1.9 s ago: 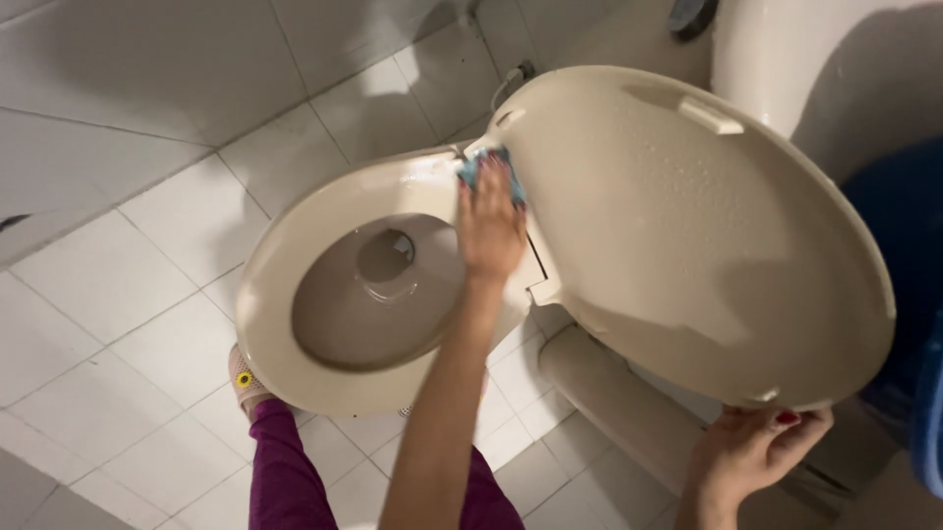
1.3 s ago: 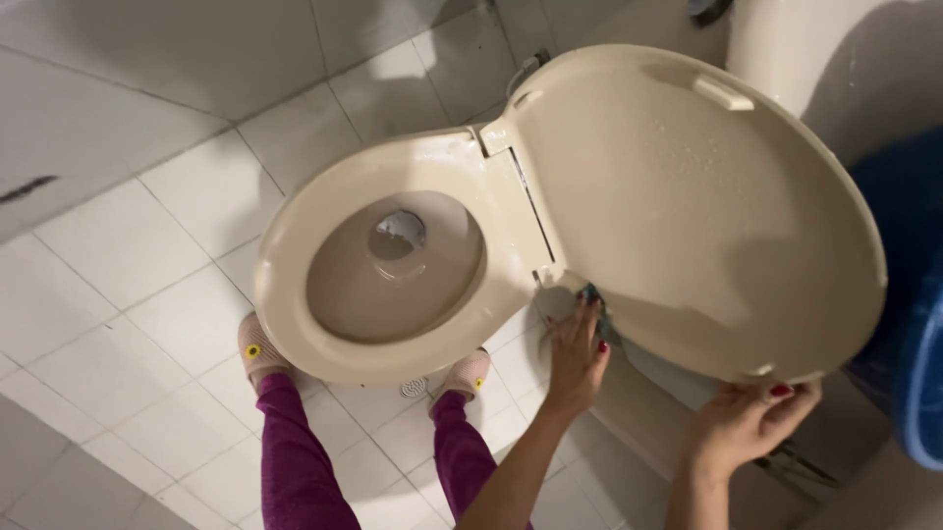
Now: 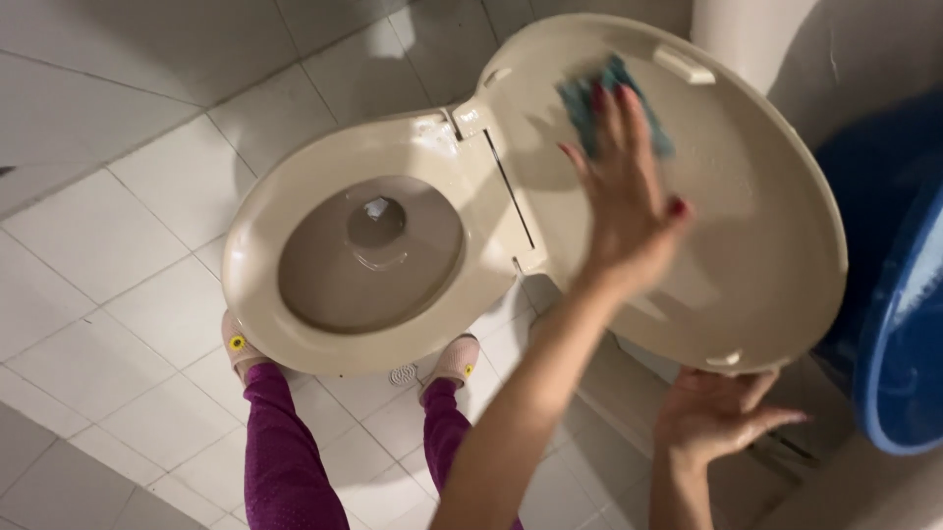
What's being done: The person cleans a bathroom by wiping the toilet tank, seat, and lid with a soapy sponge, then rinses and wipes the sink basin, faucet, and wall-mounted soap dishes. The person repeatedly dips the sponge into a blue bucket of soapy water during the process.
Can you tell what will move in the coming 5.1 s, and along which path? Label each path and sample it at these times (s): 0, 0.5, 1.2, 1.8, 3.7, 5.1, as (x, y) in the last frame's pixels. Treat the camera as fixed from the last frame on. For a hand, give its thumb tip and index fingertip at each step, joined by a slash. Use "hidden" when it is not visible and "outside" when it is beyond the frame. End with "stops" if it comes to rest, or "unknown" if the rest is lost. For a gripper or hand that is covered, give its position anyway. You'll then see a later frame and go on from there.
green scouring sponge: (611, 109) (596, 266) (669, 116) hidden outside outside
beige toilet lid: (666, 194) (677, 181) (679, 186) outside stops
left hand: (704, 223)/(640, 103) (651, 333)/(620, 257) (694, 151)/(692, 83) (836, 150)/(815, 152) outside outside
right hand: (799, 416)/(785, 334) (765, 399)/(744, 351) (747, 364)/(729, 319) (785, 481)/(723, 417) (785, 515)/(773, 518) outside

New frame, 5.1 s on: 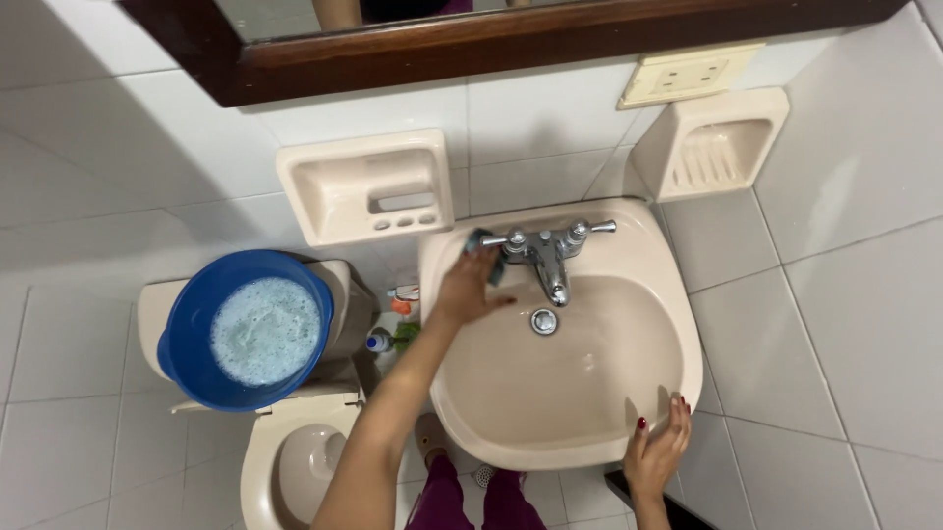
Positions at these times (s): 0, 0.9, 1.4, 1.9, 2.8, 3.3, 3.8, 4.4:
green scouring sponge: (485, 253) (635, 255) (652, 252) (646, 228) (714, 298) (730, 375) (712, 338) (694, 299)
left hand: (516, 303)/(499, 249) (636, 304)/(639, 252) (501, 319)/(479, 284) (484, 338)/(450, 292) (488, 318)/(462, 273) (489, 313)/(469, 264) (491, 317)/(473, 267) (492, 310)/(471, 263)
right hand: (645, 421)/(675, 399) (668, 405)/(695, 385) (605, 284)/(624, 249) (603, 269)/(614, 237) (675, 328)/(708, 297) (682, 369)/(724, 353) (655, 243)/(688, 229) (645, 329)/(668, 294)

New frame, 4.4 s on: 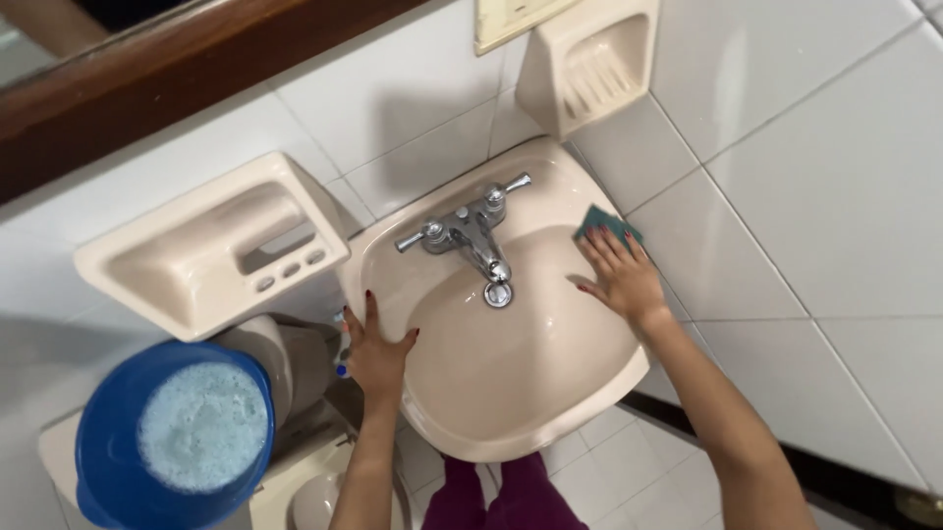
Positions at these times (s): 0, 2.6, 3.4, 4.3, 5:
green scouring sponge: (606, 230) (430, 344) (484, 414) (570, 406) (356, 238)
left hand: (415, 332)/(371, 296) (337, 365)/(358, 325) (360, 374)/(351, 328) (347, 366)/(342, 319) (276, 447)/(299, 394)
right hand: (574, 281)/(581, 235) (422, 320)/(430, 308) (437, 429)/(472, 393) (507, 454)/(518, 404) (314, 295)/(316, 251)

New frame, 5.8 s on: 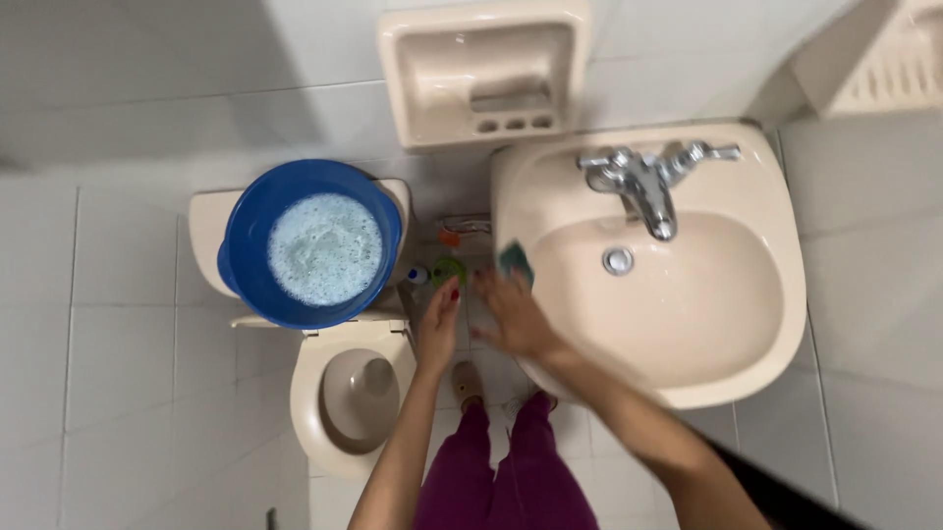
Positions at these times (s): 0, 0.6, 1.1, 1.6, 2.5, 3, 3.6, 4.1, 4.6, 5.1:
green scouring sponge: (514, 266) (727, 353) (336, 248) (433, 222) (632, 168) (639, 176) (627, 160) (645, 102) (652, 127) (700, 84)
left hand: (456, 298)/(454, 275) (526, 274)/(491, 254) (416, 338)/(414, 320) (247, 373)/(256, 353) (518, 234)/(525, 207) (593, 185)/(594, 163) (639, 191)/(644, 174) (646, 102)/(640, 109) (650, 127)/(654, 123) (683, 102)/(689, 95)
right hand: (471, 328)/(470, 275) (672, 387)/(678, 331) (360, 253)/(316, 234) (320, 246)/(293, 237) (639, 177)/(670, 126) (638, 201)/(666, 139) (760, 265)/(769, 247) (789, 300)/(815, 300) (796, 308)/(806, 309) (793, 315)/(804, 317)

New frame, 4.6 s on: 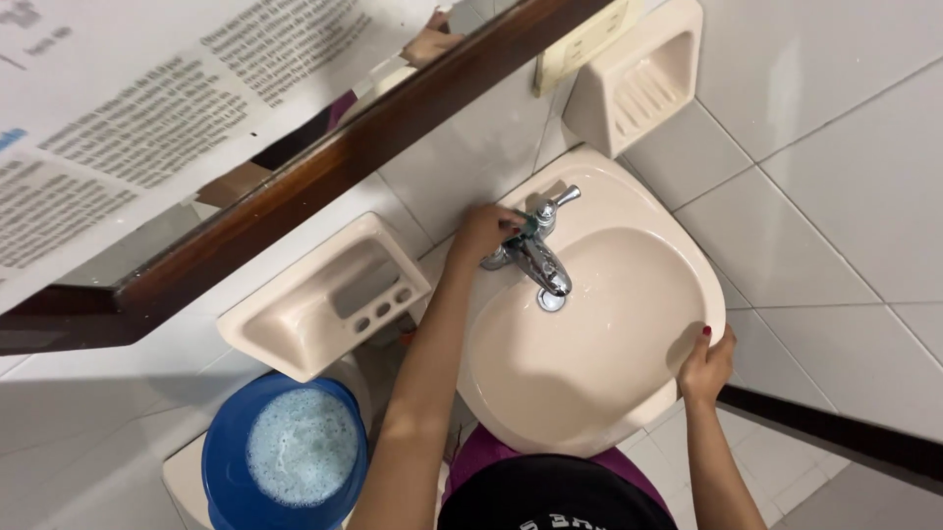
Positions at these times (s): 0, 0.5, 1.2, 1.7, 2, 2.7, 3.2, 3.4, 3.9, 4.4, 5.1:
green scouring sponge: (523, 227) (541, 186) (558, 210) (592, 189) (563, 188) (507, 236) (479, 264) (495, 274) (505, 277) (508, 277) (508, 244)
left hand: (520, 229)/(524, 221) (534, 205)/(538, 196) (552, 233)/(565, 219) (579, 198)/(579, 182) (559, 193)/(555, 198) (503, 236)/(508, 236) (473, 272)/(479, 263) (518, 300)/(497, 278) (516, 304)/(512, 275) (492, 288)/(498, 271) (510, 242)/(509, 235)

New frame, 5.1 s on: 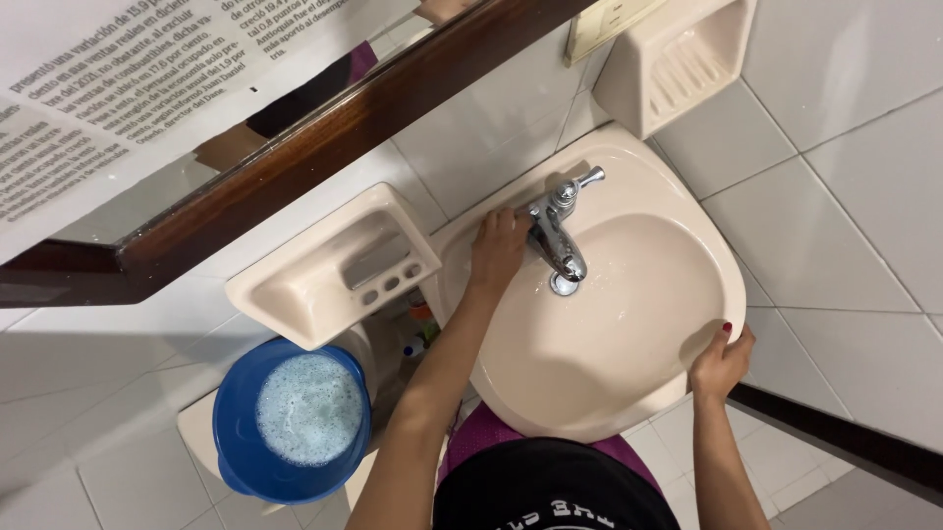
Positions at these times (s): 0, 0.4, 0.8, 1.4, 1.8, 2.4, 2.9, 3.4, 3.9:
green scouring sponge: (520, 224) (499, 231) (518, 260) (567, 238) (562, 305) (552, 278) (529, 265) (512, 263) (521, 267)
left hand: (523, 222)/(521, 214) (481, 241)/(482, 229) (511, 276)/(515, 259) (566, 258)/(574, 235) (555, 311)/(562, 295) (538, 253)/(555, 245) (521, 240)/(535, 229) (501, 252)/(513, 241) (533, 274)/(530, 275)

